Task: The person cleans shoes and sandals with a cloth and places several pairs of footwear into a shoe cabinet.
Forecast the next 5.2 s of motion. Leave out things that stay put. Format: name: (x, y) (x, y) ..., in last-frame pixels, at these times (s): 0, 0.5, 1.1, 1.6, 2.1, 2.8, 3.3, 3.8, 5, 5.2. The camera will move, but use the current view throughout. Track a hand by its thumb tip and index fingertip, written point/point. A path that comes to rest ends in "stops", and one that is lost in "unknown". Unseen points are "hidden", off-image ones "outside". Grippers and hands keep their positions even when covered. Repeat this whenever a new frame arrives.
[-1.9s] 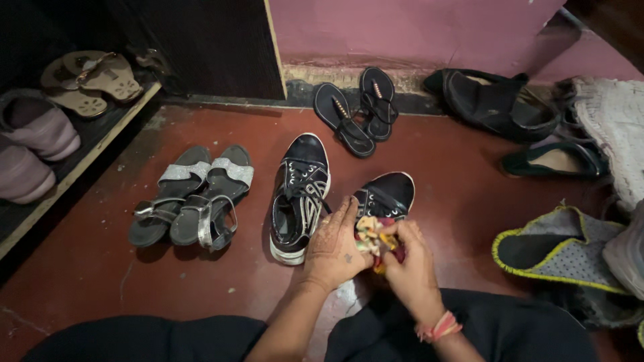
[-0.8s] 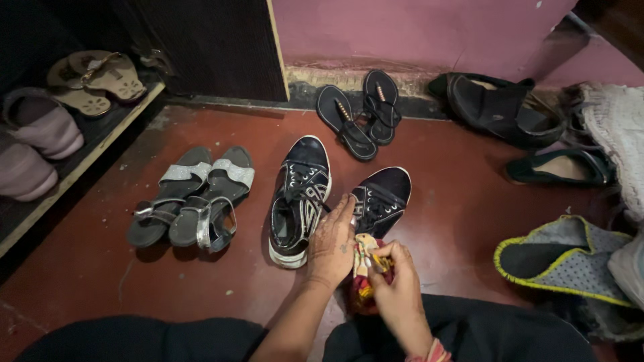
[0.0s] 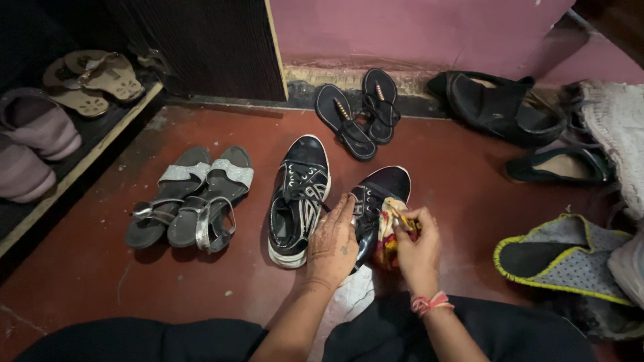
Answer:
red and yellow patterned cloth: (393, 231) (393, 231) (397, 228) (396, 236) (411, 256) (365, 223) (370, 227) (351, 255) (379, 217) (379, 249)
black sneaker with white sole: (370, 215) (371, 215) (372, 212) (371, 215) (370, 216) (361, 221) (356, 218) (356, 215) (359, 216) (364, 217)
left hand: (348, 226)/(349, 197) (350, 227)/(349, 197) (350, 225)/(350, 195) (351, 225)/(349, 197) (360, 271)/(356, 210) (354, 260)/(338, 208) (354, 256)/(341, 206) (345, 225)/(344, 211) (352, 229)/(351, 212) (355, 233)/(350, 212)
right hand: (395, 225)/(402, 220) (395, 229)/(401, 222) (403, 225)/(407, 216) (402, 227)/(406, 219) (419, 241)/(424, 220) (369, 258)/(353, 231) (376, 260)/(360, 236) (366, 289)/(342, 255) (393, 231)/(386, 207) (384, 257)/(381, 236)

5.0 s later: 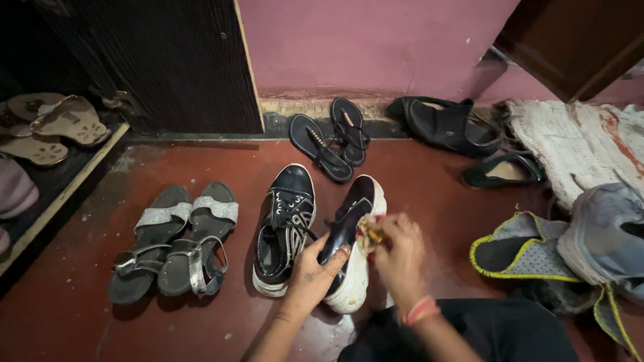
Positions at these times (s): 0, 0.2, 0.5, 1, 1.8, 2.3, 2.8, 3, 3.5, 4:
red and yellow patterned cloth: (369, 234) (372, 264) (385, 262) (382, 257) (390, 254) (398, 236) (390, 240) (392, 237) (404, 236) (389, 244)
black sneaker with white sole: (350, 236) (354, 236) (355, 233) (356, 234) (368, 252) (365, 255) (363, 255) (365, 254) (364, 246) (361, 247)
left hand: (347, 249)/(341, 233) (350, 252)/(340, 233) (355, 260)/(339, 225) (359, 269)/(317, 226) (354, 286)/(353, 234) (340, 281)/(328, 224) (341, 280)/(331, 229) (345, 274)/(336, 226) (359, 270)/(338, 202) (360, 267)/(335, 197)
right hand: (383, 245)/(374, 224) (378, 270)/(373, 251) (394, 267)/(386, 245) (386, 256)/(381, 238) (394, 250)/(396, 228) (408, 250)/(408, 225) (403, 256)/(391, 232) (399, 255)/(394, 229) (404, 236)/(409, 220) (395, 254)/(388, 228)

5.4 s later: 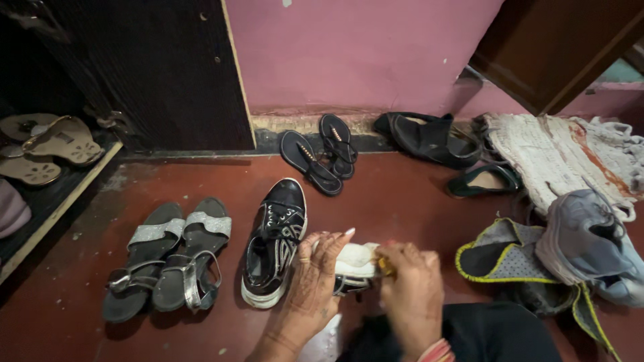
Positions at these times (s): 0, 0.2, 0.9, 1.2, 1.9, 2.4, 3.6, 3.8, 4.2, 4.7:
red and yellow patterned cloth: (383, 262) (352, 286) (348, 275) (412, 254) (394, 259) (391, 254) (404, 249) (413, 242) (396, 245) (359, 252)
black sneaker with white sole: (356, 265) (365, 261) (371, 256) (366, 257) (358, 261) (352, 259) (356, 263) (362, 261) (356, 262) (361, 250)
left hand: (337, 289)/(349, 233) (343, 286)/(342, 228) (334, 285)/(336, 227) (354, 278)/(312, 219) (370, 281)/(328, 218) (367, 275)/(313, 217) (342, 282)/(323, 236) (344, 284)/(320, 236) (343, 284)/(320, 234) (344, 279)/(309, 231)
right hand: (390, 271)/(381, 249) (357, 293)/(354, 269) (358, 288)/(349, 262) (417, 259)/(414, 242) (391, 260)/(390, 242) (379, 253)/(400, 226) (411, 265)/(407, 240) (416, 241)/(418, 227) (408, 257)/(399, 232) (371, 275)/(363, 242)

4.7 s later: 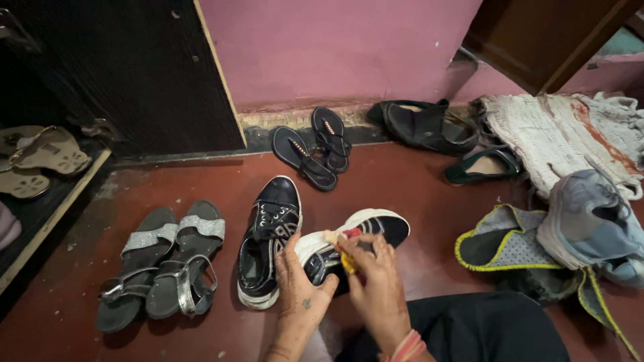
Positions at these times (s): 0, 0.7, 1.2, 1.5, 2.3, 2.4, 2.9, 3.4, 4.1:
red and yellow patterned cloth: (344, 250) (346, 252) (332, 254) (368, 224) (341, 304) (348, 309) (389, 225) (406, 241) (284, 268)
black sneaker with white sole: (347, 247) (347, 246) (350, 241) (347, 248) (354, 247) (356, 246) (347, 248) (347, 247) (175, 208)
left hand: (332, 277)/(294, 232) (334, 277)/(298, 239) (336, 278)/(300, 239) (349, 271)/(310, 237) (331, 255)/(329, 242) (339, 257)/(327, 244) (329, 283)/(309, 254) (318, 275)/(309, 258) (176, 244)/(170, 229)
right hand: (357, 273)/(347, 240) (348, 271)/(339, 244) (347, 272)/(327, 244) (375, 230)/(367, 204) (349, 319)/(337, 301) (351, 320)/(335, 294) (398, 232)/(396, 210) (414, 237)/(413, 221) (275, 245)/(298, 221)

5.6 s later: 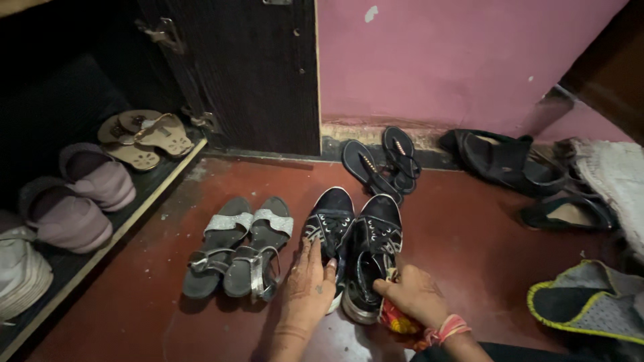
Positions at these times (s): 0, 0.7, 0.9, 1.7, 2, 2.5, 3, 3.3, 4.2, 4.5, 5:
red and yellow patterned cloth: (396, 312) (395, 307) (391, 304) (366, 296) (353, 296) (339, 300) (350, 290) (400, 246) (410, 257) (404, 272) (395, 308)
black sneaker with white sole: (328, 239) (308, 237) (308, 237) (308, 237) (308, 237) (277, 223) (279, 215) (280, 231) stops
black sneaker with white sole: (373, 257) (371, 253) (367, 252) (345, 244) (335, 244) (327, 239) (323, 234) stops
silver glitter strap sandal: (217, 247) (218, 238) (221, 229) (220, 184) (219, 184) (211, 194) stops
silver glitter strap sandal: (260, 249) (256, 240) (257, 234) (255, 185) (253, 187) (245, 194) stops
black beaded thong sandal: (370, 173) (370, 173) (370, 173) (370, 173) (370, 173) (370, 173) (370, 173) (370, 173) (377, 195) (376, 209) (377, 234)
black beaded thong sandal: (401, 159) (401, 159) (401, 159) (401, 159) (401, 159) (401, 159) (401, 159) (401, 159) (410, 189) (410, 205) (414, 233)
left hand: (331, 262)/(312, 237) (263, 282)/(226, 231) (257, 273)/(229, 234) (255, 215)/(229, 185) (257, 210)/(226, 186) (295, 251)/(275, 220) (287, 228)/(271, 203) (364, 214)/(354, 190) (389, 238)/(386, 215) (380, 261)/(382, 238) (375, 284)/(378, 251)
right hand: (376, 283)/(398, 280) (374, 279)/(387, 268) (371, 280)/(384, 271) (348, 270)/(364, 246) (336, 270)/(352, 247) (323, 263)/(343, 266) (328, 245)/(344, 244) (394, 217)/(401, 202) (408, 233)/(414, 219) (408, 248)/(421, 246) (404, 274)/(417, 267)

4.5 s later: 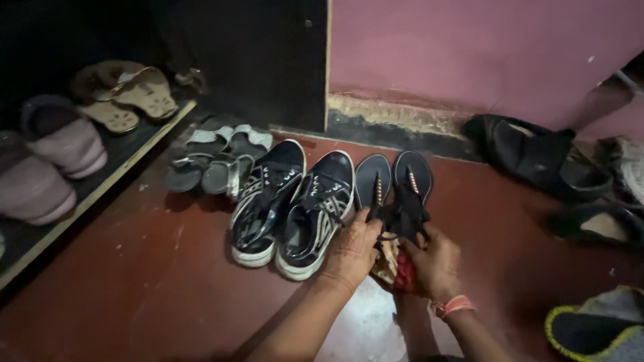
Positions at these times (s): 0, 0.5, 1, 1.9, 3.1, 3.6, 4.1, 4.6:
red and yellow patterned cloth: (395, 265) (379, 303) (373, 325) (236, 337) (199, 361) (214, 348) stops
black beaded thong sandal: (374, 195) (366, 224) (365, 239) (199, 213) (67, 284) (53, 287) (62, 277) (53, 285)
black beaded thong sandal: (412, 195) (406, 229) (405, 246) (243, 216) (103, 282) (134, 272) (107, 315) (96, 310)
left hand: (370, 251)/(375, 227) (360, 275)/(366, 240) (350, 290)/(353, 246) (196, 284)/(174, 210) (62, 349)/(11, 308) (150, 323)/(149, 265) (136, 357)/(108, 310) (128, 340)/(110, 291)
right hand: (403, 240)/(417, 240) (393, 268)/(409, 262) (382, 289)/(408, 275) (247, 268)/(278, 268) (176, 346)/(156, 342) (186, 316)/(184, 318) (169, 334)/(169, 321) (172, 326)/(170, 312)

